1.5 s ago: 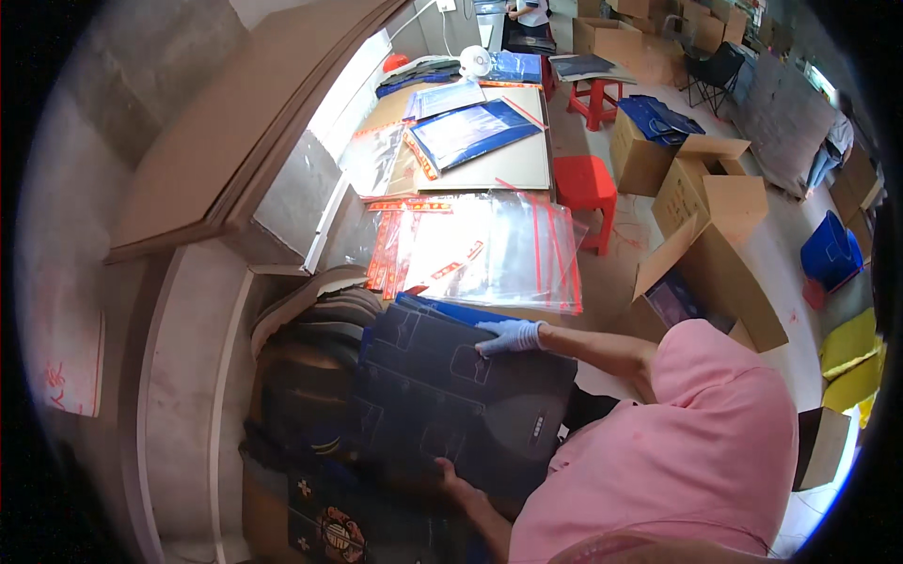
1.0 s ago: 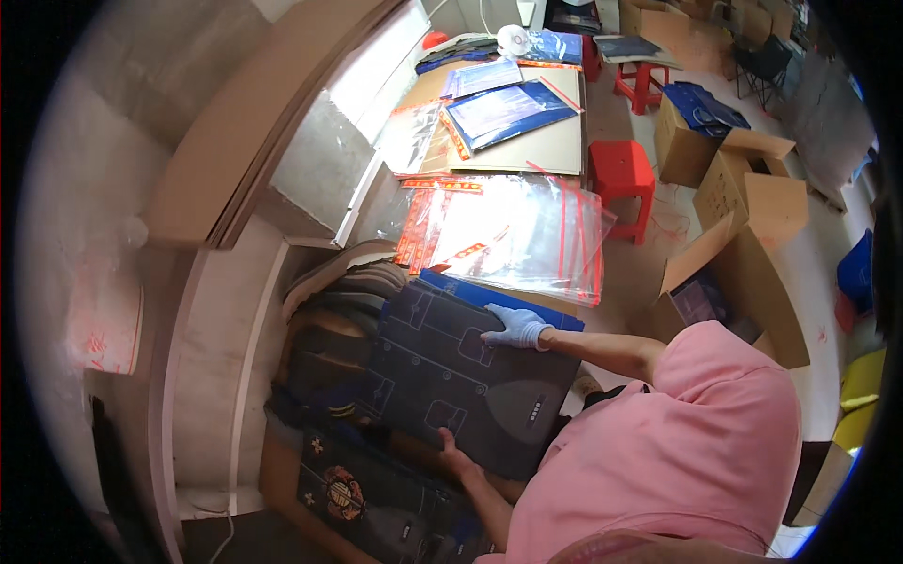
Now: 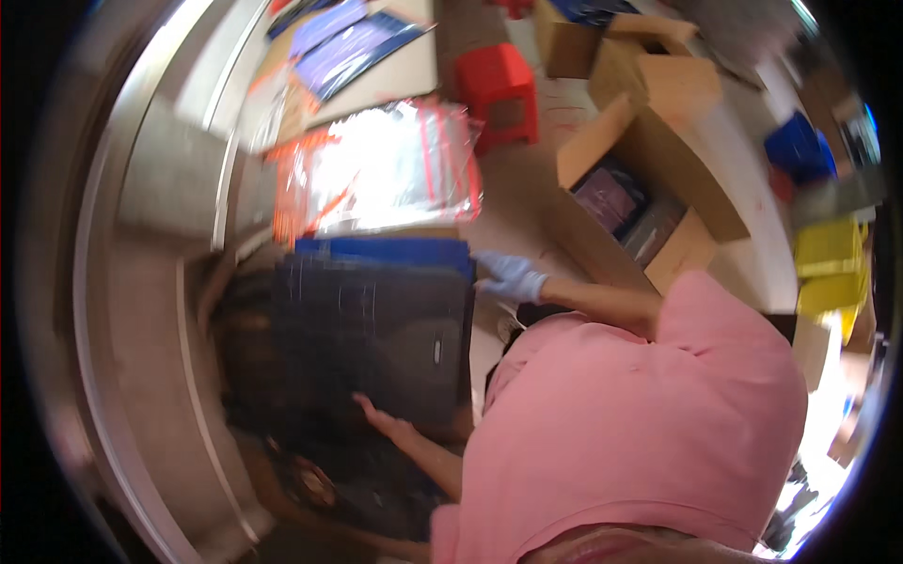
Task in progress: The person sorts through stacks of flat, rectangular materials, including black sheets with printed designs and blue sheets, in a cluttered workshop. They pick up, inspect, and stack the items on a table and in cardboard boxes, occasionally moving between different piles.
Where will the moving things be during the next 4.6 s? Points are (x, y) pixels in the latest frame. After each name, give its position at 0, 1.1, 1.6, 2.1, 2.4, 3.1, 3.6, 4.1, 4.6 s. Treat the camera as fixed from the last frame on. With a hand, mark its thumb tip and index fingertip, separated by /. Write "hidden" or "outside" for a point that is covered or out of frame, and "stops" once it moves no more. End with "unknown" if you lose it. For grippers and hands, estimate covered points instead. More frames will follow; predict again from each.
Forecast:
stack of black sheets with white pocket outlines: (374, 345) (391, 304) stops
stack of black and blue sheets with orange emblem on top: (346, 482) (346, 482) (356, 475) (347, 474) (343, 469) (346, 462) (352, 479) (348, 475) (345, 474)
left hand: (355, 394)/(364, 382) (431, 544)/(428, 548) (350, 514)/(350, 508) (356, 509)/(360, 503) (347, 501)/(354, 492) (357, 498)/(359, 499) (378, 522)/(374, 517) (377, 521)/(376, 512) (317, 518)/(328, 503)
right hand: (478, 286)/(477, 255) (489, 413)/(473, 409) (369, 440)/(367, 404) (386, 425)/(398, 410) (378, 422)/(382, 398) (339, 437)/(349, 409) (350, 448)/(355, 425) (299, 432)/(311, 397) (281, 441)/(292, 420)

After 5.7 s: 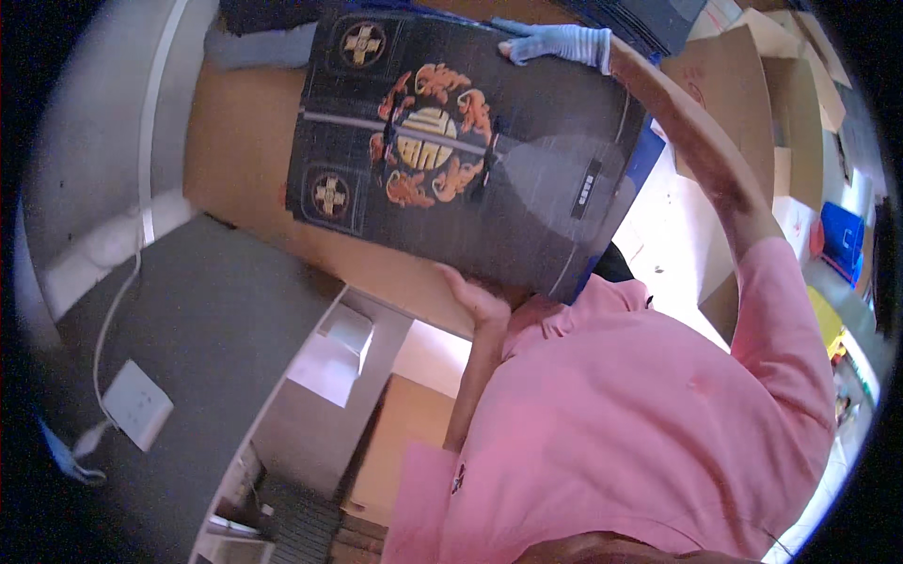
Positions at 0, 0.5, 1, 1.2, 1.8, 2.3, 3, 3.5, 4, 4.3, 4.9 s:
stack of black and blue sheets with orange emblem on top: (473, 152) (497, 133) (528, 103) (537, 101) (550, 104) (548, 98) (563, 87) (564, 84) (549, 103) (561, 94) (551, 95)
left hand: (442, 261)/(456, 236) (437, 138)/(406, 43) (483, 126)/(505, 71) (473, 126)/(495, 73) (478, 110)/(493, 55) (490, 115)/(506, 61) (481, 117)/(494, 68) (575, 130)/(503, 116) (512, 176)/(503, 155) (526, 149)/(493, 130) (540, 148)/(497, 123)
right hand: (504, 52)/(486, 33) (635, 95)/(647, 65) (619, 157)/(643, 113) (618, 161)/(642, 112) (620, 169)/(642, 126) (620, 162)/(641, 117) (676, 185)/(662, 156) (635, 129)/(645, 86) (645, 121)/(626, 102) (670, 202)/(642, 133) (722, 243)/(662, 186)

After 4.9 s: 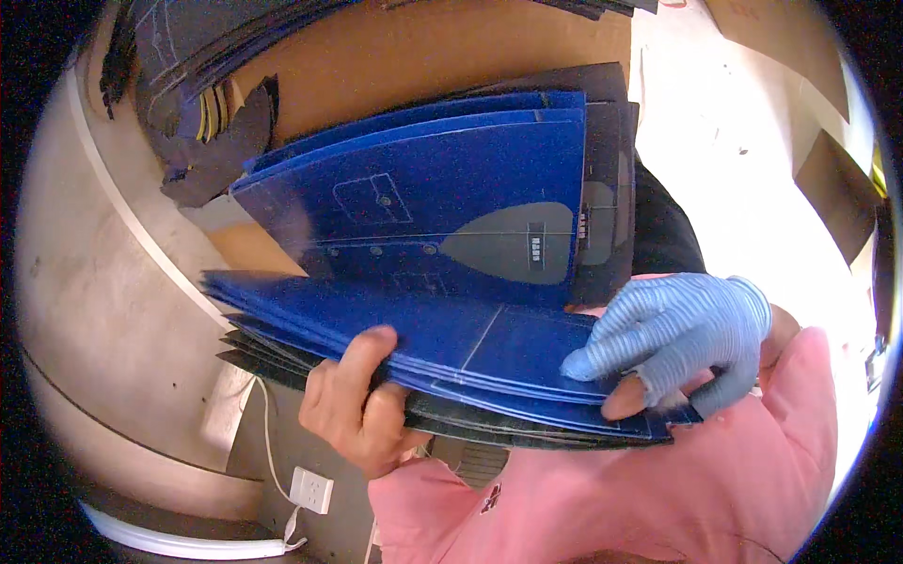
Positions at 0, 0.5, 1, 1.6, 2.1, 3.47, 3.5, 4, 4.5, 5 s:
stack of black and blue sheets with orange emblem on top: (444, 289) (446, 272) (449, 269) (461, 270) (473, 264) (474, 300) (472, 301) (468, 307) (467, 296) (482, 281)
left hand: (444, 386)/(398, 378) (454, 404)/(398, 366) (432, 372)/(410, 358) (477, 393)/(400, 343) (483, 368)/(409, 314) (440, 383)/(407, 375) (431, 376)/(409, 379) (436, 401)/(436, 397) (440, 393)/(435, 390) (433, 387)/(420, 381)
right hand: (692, 431)/(599, 396) (590, 211)/(575, 140) (599, 281)/(604, 259) (602, 207)/(612, 136) (581, 230)/(564, 167) (597, 356)/(553, 350) (597, 361)/(555, 357) (635, 256)/(598, 198) (609, 140)/(622, 83) (625, 366)/(595, 366)

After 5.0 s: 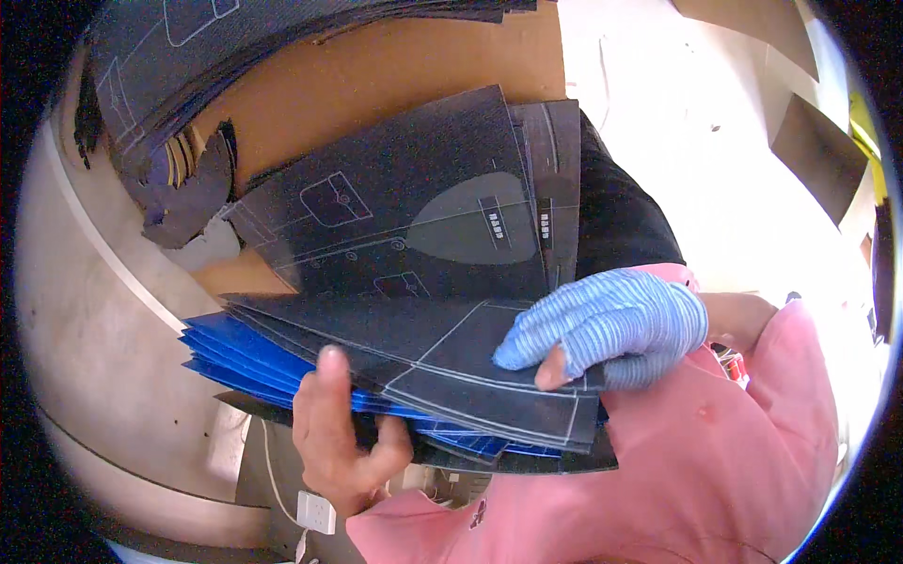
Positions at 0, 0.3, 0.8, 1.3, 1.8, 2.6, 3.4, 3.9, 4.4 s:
stack of black and blue sheets with orange emblem on top: (423, 303) (417, 299) (422, 306) (431, 302) (420, 316) (411, 289) (411, 264) (439, 223) (409, 253)
left hand: (393, 405)/(376, 401) (401, 417)/(389, 422) (408, 416)/(397, 421) (394, 409)/(389, 414) (415, 428)/(404, 437) (408, 408)/(398, 412) (403, 308)/(413, 268) (238, 298)/(217, 300) (360, 370)/(353, 337)
right hand: (581, 374)/(539, 380) (593, 255)/(531, 232) (539, 169)/(531, 124) (542, 288)/(517, 232) (602, 391)/(515, 352) (585, 194)/(593, 105) (621, 226)/(605, 146) (627, 201)/(611, 154) (370, 160)/(388, 75)

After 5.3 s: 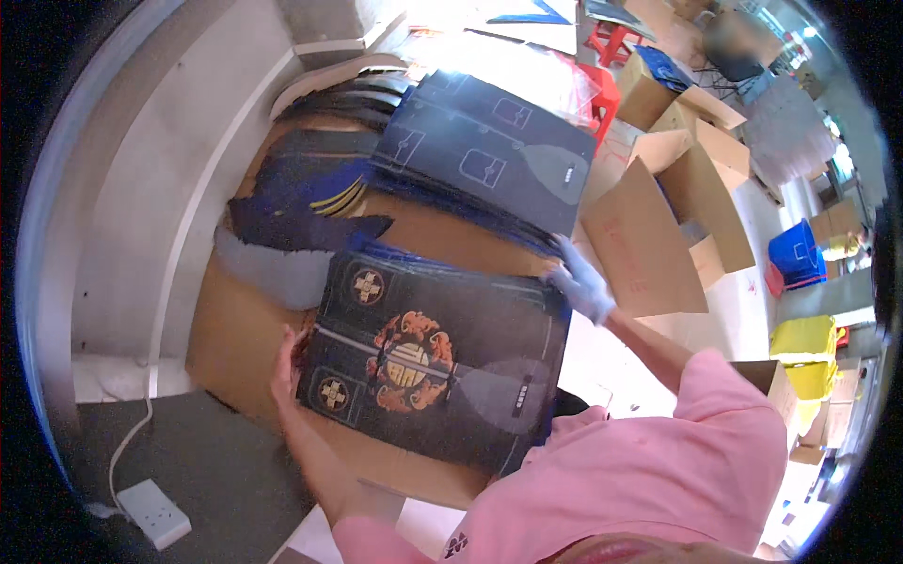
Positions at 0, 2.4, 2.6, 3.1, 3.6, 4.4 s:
stack of black and blue sheets with orange emblem on top: (435, 360) (341, 347) (341, 347) (341, 347) hidden hidden

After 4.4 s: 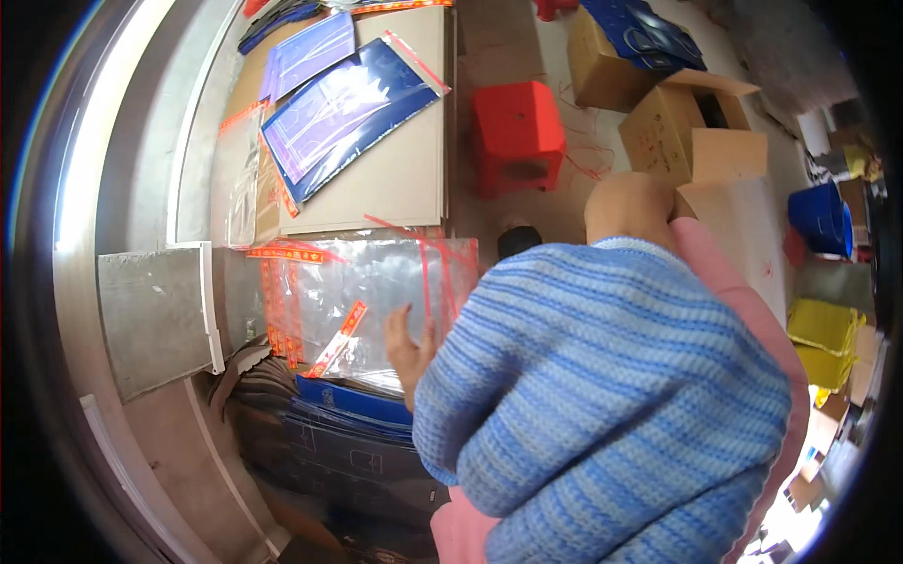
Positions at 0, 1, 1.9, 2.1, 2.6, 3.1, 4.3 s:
left hand: (426, 319)/(409, 303) (489, 140)/(488, 120) (499, 102)/(481, 99) (496, 38)/(487, 37) outside outside outside
right hand: (483, 554)/(451, 561) (634, 273)/(633, 275) (683, 129)/(684, 132) (663, 94)/(663, 96) outside/(591, 1) outside outside

